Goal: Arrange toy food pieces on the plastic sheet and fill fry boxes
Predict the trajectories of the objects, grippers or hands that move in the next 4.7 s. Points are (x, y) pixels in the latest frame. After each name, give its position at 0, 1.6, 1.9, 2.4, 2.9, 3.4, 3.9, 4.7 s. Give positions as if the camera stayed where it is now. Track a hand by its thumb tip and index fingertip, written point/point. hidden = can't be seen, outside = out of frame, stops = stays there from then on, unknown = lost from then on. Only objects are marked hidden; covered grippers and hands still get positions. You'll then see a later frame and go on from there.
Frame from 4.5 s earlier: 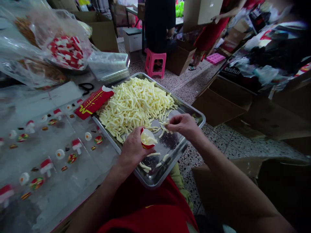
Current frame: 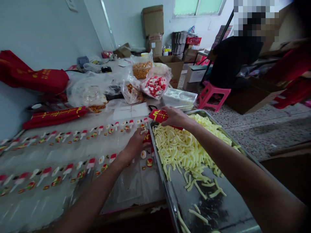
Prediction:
red fry box with yellow logo: hidden (181, 111) (196, 107) (186, 143) (193, 176) (198, 193) (194, 193) (207, 213)
long stack of red fry boxes: (160, 116) (172, 112) (176, 115) (164, 117) stops
small bunch of yellow toy fries: hidden hidden hidden hidden hidden (226, 176) (224, 174) (208, 207)
left hand: (149, 142)/(148, 132) (178, 121)/(181, 105) (185, 124)/(189, 103) (196, 156)/(190, 133) (201, 195)/(198, 160) (206, 215)/(201, 176) (202, 213)/(195, 175) (215, 226)/(212, 194)
right hand: (162, 125)/(162, 110) (184, 112)/(184, 114) (202, 112)/(202, 114) (244, 169)/(238, 163) (232, 174)/(222, 174) (230, 179)/(225, 178) (227, 180)/(224, 176) (213, 213)/(211, 216)

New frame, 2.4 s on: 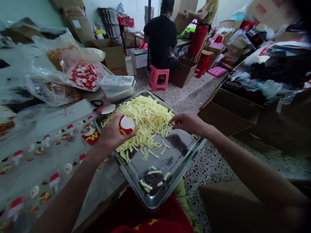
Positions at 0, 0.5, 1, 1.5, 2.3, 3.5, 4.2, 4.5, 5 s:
red fry box with yellow logo: (126, 126) (138, 149) (147, 159) (146, 161) (155, 169) (140, 167) (156, 155) (157, 151) (154, 153)
small bunch of yellow toy fries: hidden hidden (167, 136) (166, 135) (155, 164) (140, 170) hidden hidden hidden
small bunch of yellow toy fries: hidden hidden hidden hidden hidden hidden (165, 143) (157, 149) hidden
left hand: (138, 132)/(128, 115) (147, 159)/(139, 134) (155, 171)/(148, 145) (154, 171)/(144, 147) (162, 173)/(157, 153) (145, 171)/(137, 150) (162, 163)/(152, 144) (163, 158)/(153, 142) (158, 156)/(152, 142)
right hand: (171, 125)/(167, 123) (169, 133)/(165, 136) (169, 137)/(166, 138) (168, 138)/(166, 137) (158, 166)/(158, 169) (159, 146)/(156, 146) (163, 139)/(165, 137) (160, 146)/(160, 143) (156, 152)/(153, 154)

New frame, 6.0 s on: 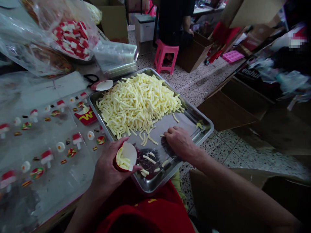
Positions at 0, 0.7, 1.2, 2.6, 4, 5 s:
red fry box with yellow logo: (125, 157) (122, 160) (133, 155) (109, 165) (68, 148) (54, 127)
small bunch of yellow toy fries: hidden (164, 129) (153, 139) (140, 144) hidden hidden
left hand: (139, 164)/(128, 139) (135, 164)/(123, 141) (139, 161)/(132, 139) (123, 165)/(103, 148) (84, 150)/(51, 138) (53, 125)/(53, 116)
right hand: (168, 138)/(168, 141) (168, 132)/(166, 130) (157, 144)/(156, 139) (144, 143)/(143, 144) (60, 154)/(47, 148) (58, 107)/(65, 108)

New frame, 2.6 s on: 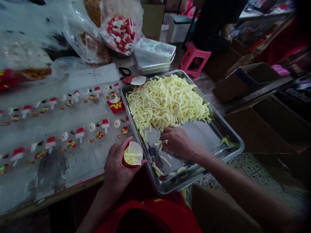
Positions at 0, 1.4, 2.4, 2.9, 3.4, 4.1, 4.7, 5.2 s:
red fry box with yellow logo: (132, 155) (103, 130) (91, 109) stops
red fry box with yellow logo: hidden hidden hidden hidden (133, 76) (164, 99) (110, 112) (118, 141)
long stack of red fry boxes: (135, 80) (135, 80) (135, 80) (133, 79) (130, 78) (130, 91) stops
left hand: (145, 159)/(132, 138) (115, 135)/(93, 118) (91, 106)/(92, 99) (126, 85)/(138, 78) (132, 87)/(140, 72) (160, 117)/(168, 89) (124, 125)/(115, 101) (128, 155)/(124, 125)
right hand: (165, 142)/(164, 143) (101, 133)/(93, 125) (100, 91)/(104, 93) (135, 77)/(135, 78) (134, 73)/(139, 76) (167, 99)/(166, 100) (182, 112)/(178, 113) (180, 139)/(181, 137)

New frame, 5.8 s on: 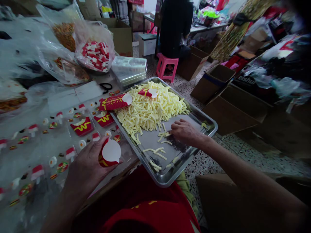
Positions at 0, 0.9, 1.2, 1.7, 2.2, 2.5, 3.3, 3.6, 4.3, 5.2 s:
red fry box with yellow logo: (110, 153) (114, 151) (135, 151) (157, 140) (154, 128) (132, 137) (118, 153) (119, 153) (148, 151) (138, 149)
small bunch of yellow toy fries: hidden hidden hidden hidden hidden hidden (145, 151) (152, 160) (146, 145) hidden
left hand: (119, 159)/(108, 136) (122, 157)/(115, 135) (141, 159)/(134, 137) (158, 146)/(155, 132) (163, 138)/(154, 118) (144, 146)/(131, 125) (131, 159)/(117, 137) (131, 161)/(119, 139) (150, 159)/(145, 143) (148, 154)/(134, 136)
right hand: (175, 133)/(176, 136) (170, 126)/(171, 126) (166, 137)/(167, 139) (158, 137)/(160, 139) (158, 129)/(158, 132) (172, 141)/(172, 143) (150, 153)/(150, 153) (158, 162)/(155, 160) (149, 149)/(149, 149) (153, 128)/(146, 122)

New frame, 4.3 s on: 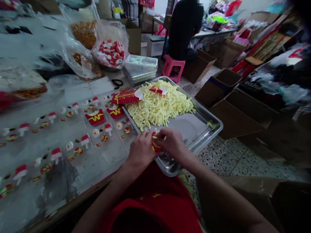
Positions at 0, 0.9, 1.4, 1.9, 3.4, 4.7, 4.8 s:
red fry box with yellow logo: (156, 142) (148, 139) (137, 133) (141, 130) (165, 136) (172, 120) (169, 120)
left hand: (158, 150)/(154, 134) (157, 144)/(145, 127) (149, 137)/(136, 121) (152, 136)/(140, 118) (169, 143)/(166, 123) (178, 125)/(172, 110) (178, 127)/(171, 111)
right hand: (157, 140)/(158, 140) (161, 122)/(155, 115) (181, 129)/(179, 121) (192, 121)/(191, 120) (188, 126)/(189, 127) (173, 118)/(171, 121) (171, 118)/(169, 122)

